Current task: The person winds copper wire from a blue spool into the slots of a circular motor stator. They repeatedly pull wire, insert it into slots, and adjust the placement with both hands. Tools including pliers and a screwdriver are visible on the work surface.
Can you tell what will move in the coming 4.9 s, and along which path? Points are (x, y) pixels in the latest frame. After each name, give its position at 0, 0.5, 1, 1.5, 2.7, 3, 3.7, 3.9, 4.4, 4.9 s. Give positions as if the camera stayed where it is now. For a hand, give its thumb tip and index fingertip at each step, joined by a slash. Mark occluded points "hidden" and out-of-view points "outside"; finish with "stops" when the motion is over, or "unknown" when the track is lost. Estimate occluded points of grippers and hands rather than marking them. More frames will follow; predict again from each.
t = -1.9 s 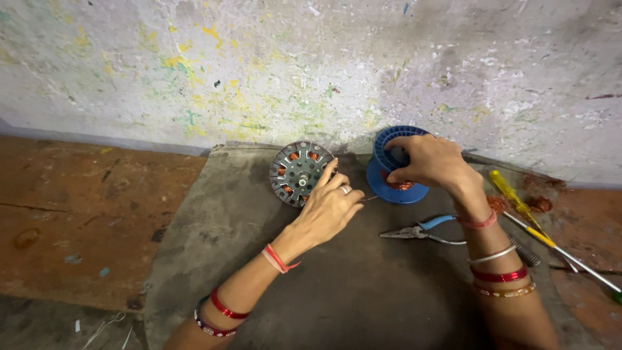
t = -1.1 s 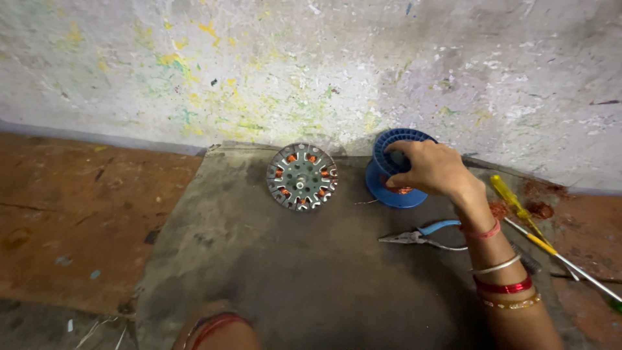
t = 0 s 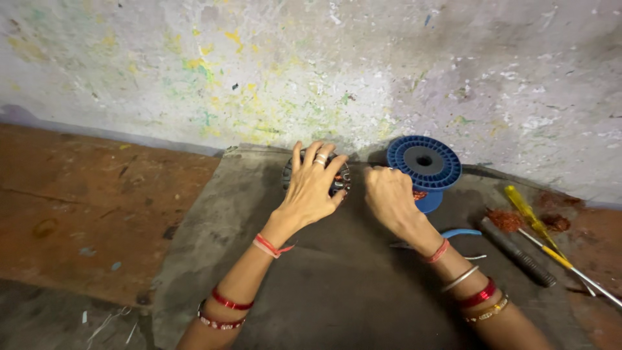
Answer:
thin copper wire strand: (362, 168) (375, 188) hidden hidden (365, 160) (353, 176) (374, 180) (366, 191) (373, 172) (366, 181)
left hand: (342, 193)/(343, 158) (360, 200)/(358, 192) (382, 236)/(393, 231) (363, 225)/(381, 220) (337, 179)/(348, 163) (338, 178)/(334, 147) (337, 183)/(342, 155) (346, 192)/(352, 172) (360, 206)/(356, 203) (364, 217)/(358, 207)
right hand: (372, 187)/(372, 180) (386, 188)/(382, 183) (383, 173)/(413, 152) (389, 175)/(416, 149) (378, 171)/(370, 154) (360, 190)/(354, 179) (389, 182)/(386, 184) (384, 190)/(384, 194) (380, 168)/(391, 162) (395, 180)/(408, 146)

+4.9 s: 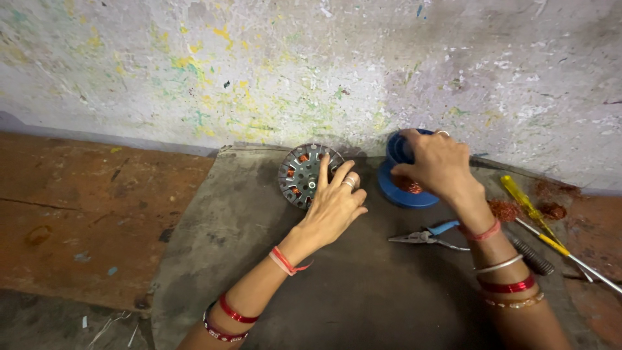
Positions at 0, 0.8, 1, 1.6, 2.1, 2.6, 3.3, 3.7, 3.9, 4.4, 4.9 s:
blue spool of copper wire: (414, 169) (430, 169) (430, 169) (430, 169) (425, 171) (421, 172) (422, 170) (430, 166) stops
thin copper wire strand: (366, 174) (356, 188) (351, 194) (359, 158) (375, 168) (375, 189) (375, 189) (369, 161) (352, 180) (361, 157) (352, 171)
left hand: (364, 211)/(359, 201) (327, 170)/(338, 145) (327, 169)/(337, 146) (337, 178)/(342, 154) (366, 203)/(360, 200) (360, 190)/(351, 190) (358, 199)/(359, 193) (338, 171)/(342, 149) (338, 170)/(328, 140) stops
right hand: (395, 172)/(407, 137) (362, 188)/(360, 178) (355, 194)/(355, 189) (374, 168)/(369, 166) (384, 168)/(393, 164) (393, 168)/(428, 142) (407, 188)/(421, 150) (378, 175)/(375, 160) (356, 190)/(356, 181) (368, 163)/(371, 161) (357, 172)/(357, 167)

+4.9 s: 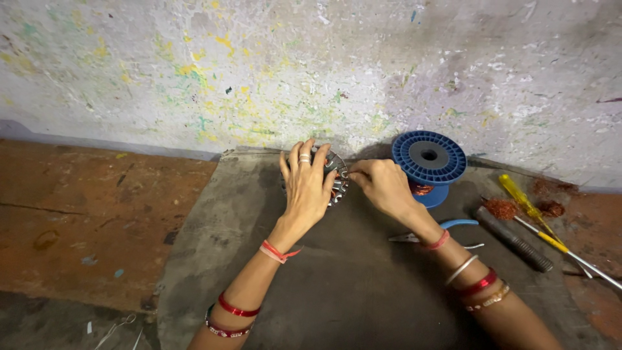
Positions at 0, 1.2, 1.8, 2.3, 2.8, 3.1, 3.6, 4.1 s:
thin copper wire strand: (349, 174) (348, 176) (341, 184) (351, 173) (344, 163) (345, 184) (348, 169) (348, 172)
left hand: (333, 172)/(326, 144) (333, 172)/(325, 145) (322, 162)/(318, 141) (316, 158)/(318, 143) (317, 158)/(321, 146) (319, 159)/(324, 146) (335, 169)/(324, 144) (342, 184)/(326, 145)
right hand: (355, 175)/(355, 170) (358, 173)/(355, 178) (344, 191)/(347, 181) (363, 174)/(356, 182) (356, 194)/(351, 162) (350, 193)/(346, 179) (361, 174)/(354, 174) (366, 171)/(359, 175)

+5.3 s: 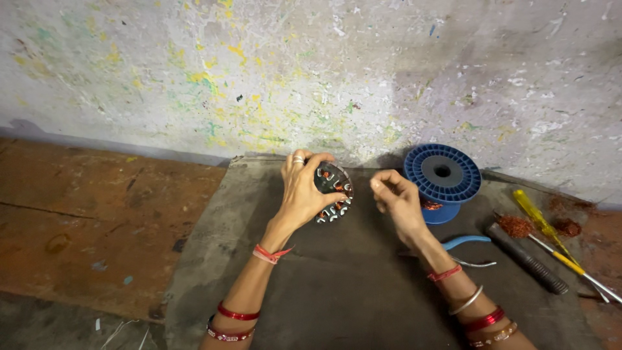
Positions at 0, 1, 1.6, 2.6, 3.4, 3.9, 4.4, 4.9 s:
thin copper wire strand: (367, 182) (362, 187) (355, 197) (361, 195) (362, 187) (358, 201) (358, 196) (360, 189)
right hand: (375, 182)/(372, 184) (370, 189)/(365, 189) (362, 202)/(363, 193) (376, 191)/(373, 195) (369, 190)/(368, 189) (373, 199)/(371, 204) (363, 195)/(363, 192) (366, 192)/(362, 191)

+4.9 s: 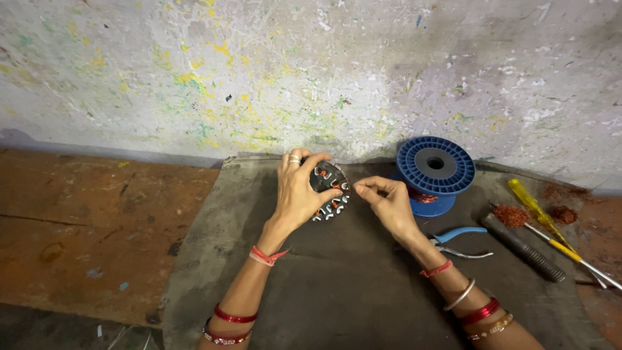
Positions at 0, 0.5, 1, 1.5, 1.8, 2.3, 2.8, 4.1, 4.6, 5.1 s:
right hand: (359, 188)/(355, 187) (358, 187)/(355, 185) (362, 188)/(359, 190) (358, 193)/(357, 187) (361, 186)/(360, 184) (358, 189)/(359, 185) (364, 192)/(362, 201) (364, 191)/(363, 196) (363, 197)/(372, 192) (351, 204)/(349, 174)

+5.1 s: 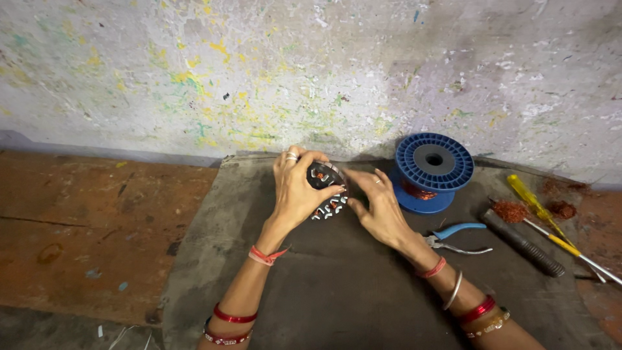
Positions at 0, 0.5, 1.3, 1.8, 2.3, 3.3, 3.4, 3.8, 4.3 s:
thin copper wire strand: (348, 191) (348, 190) (365, 192) (359, 183) (347, 204) (362, 229) (360, 230) hidden hidden
left hand: (341, 188)/(325, 161) (341, 188)/(325, 160) (338, 187)/(318, 156) (330, 177)/(309, 151) (359, 200)/(366, 182) (363, 229)/(372, 191) (346, 214)/(350, 192) (371, 226)/(374, 207) (390, 271)/(399, 253)
right hand: (350, 202)/(348, 171) (354, 194)/(355, 187) (377, 189)/(373, 194) (370, 183)/(370, 185) (344, 209)/(354, 207) (366, 230)/(373, 217) (366, 231)/(374, 219) (330, 303)/(354, 298) (331, 341)/(337, 322)

